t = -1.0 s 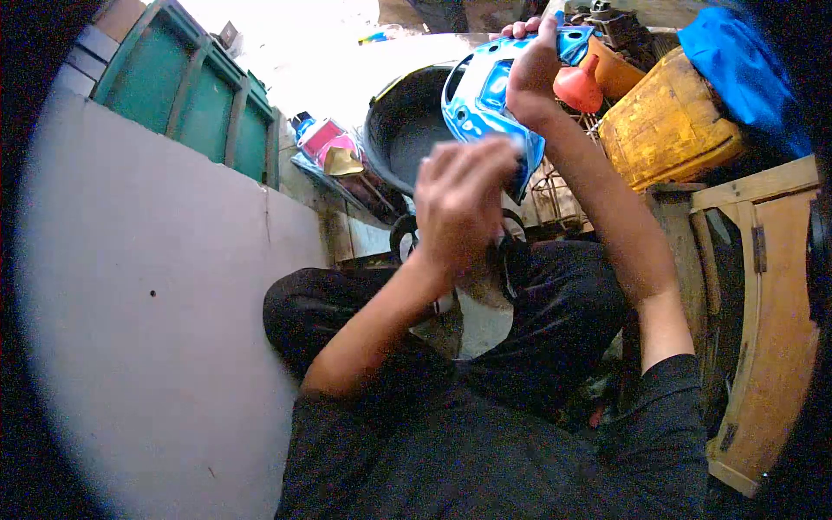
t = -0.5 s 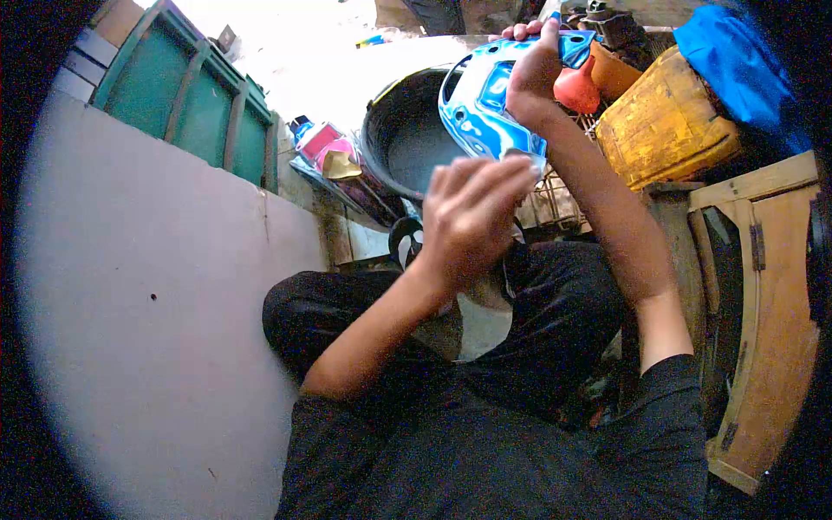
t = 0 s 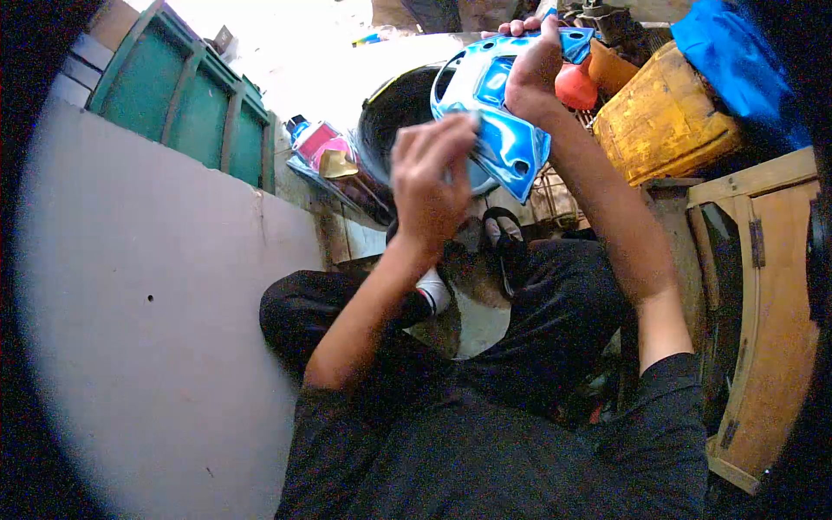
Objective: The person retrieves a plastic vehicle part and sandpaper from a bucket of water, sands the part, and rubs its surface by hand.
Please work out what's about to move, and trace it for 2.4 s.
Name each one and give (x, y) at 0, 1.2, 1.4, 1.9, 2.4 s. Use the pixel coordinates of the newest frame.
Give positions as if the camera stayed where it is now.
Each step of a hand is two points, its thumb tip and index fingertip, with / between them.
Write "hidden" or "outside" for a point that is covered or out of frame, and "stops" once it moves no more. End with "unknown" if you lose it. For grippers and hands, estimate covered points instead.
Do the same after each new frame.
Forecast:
blue plastic vehicle part: (484, 87) (472, 101) (471, 109) (475, 115) (475, 116)
small piece of sandpaper: (473, 125) (446, 107) (428, 110) (421, 125) (447, 134)
left hand: (461, 144)/(473, 123) (434, 118)/(437, 104) (420, 111)/(422, 93) (414, 109)/(419, 97) (440, 128)/(444, 113)
right hand: (549, 13)/(530, 25) (511, 11)/(483, 18) (495, 17)/(468, 26) (482, 24)/(459, 38) (480, 23)/(444, 40)

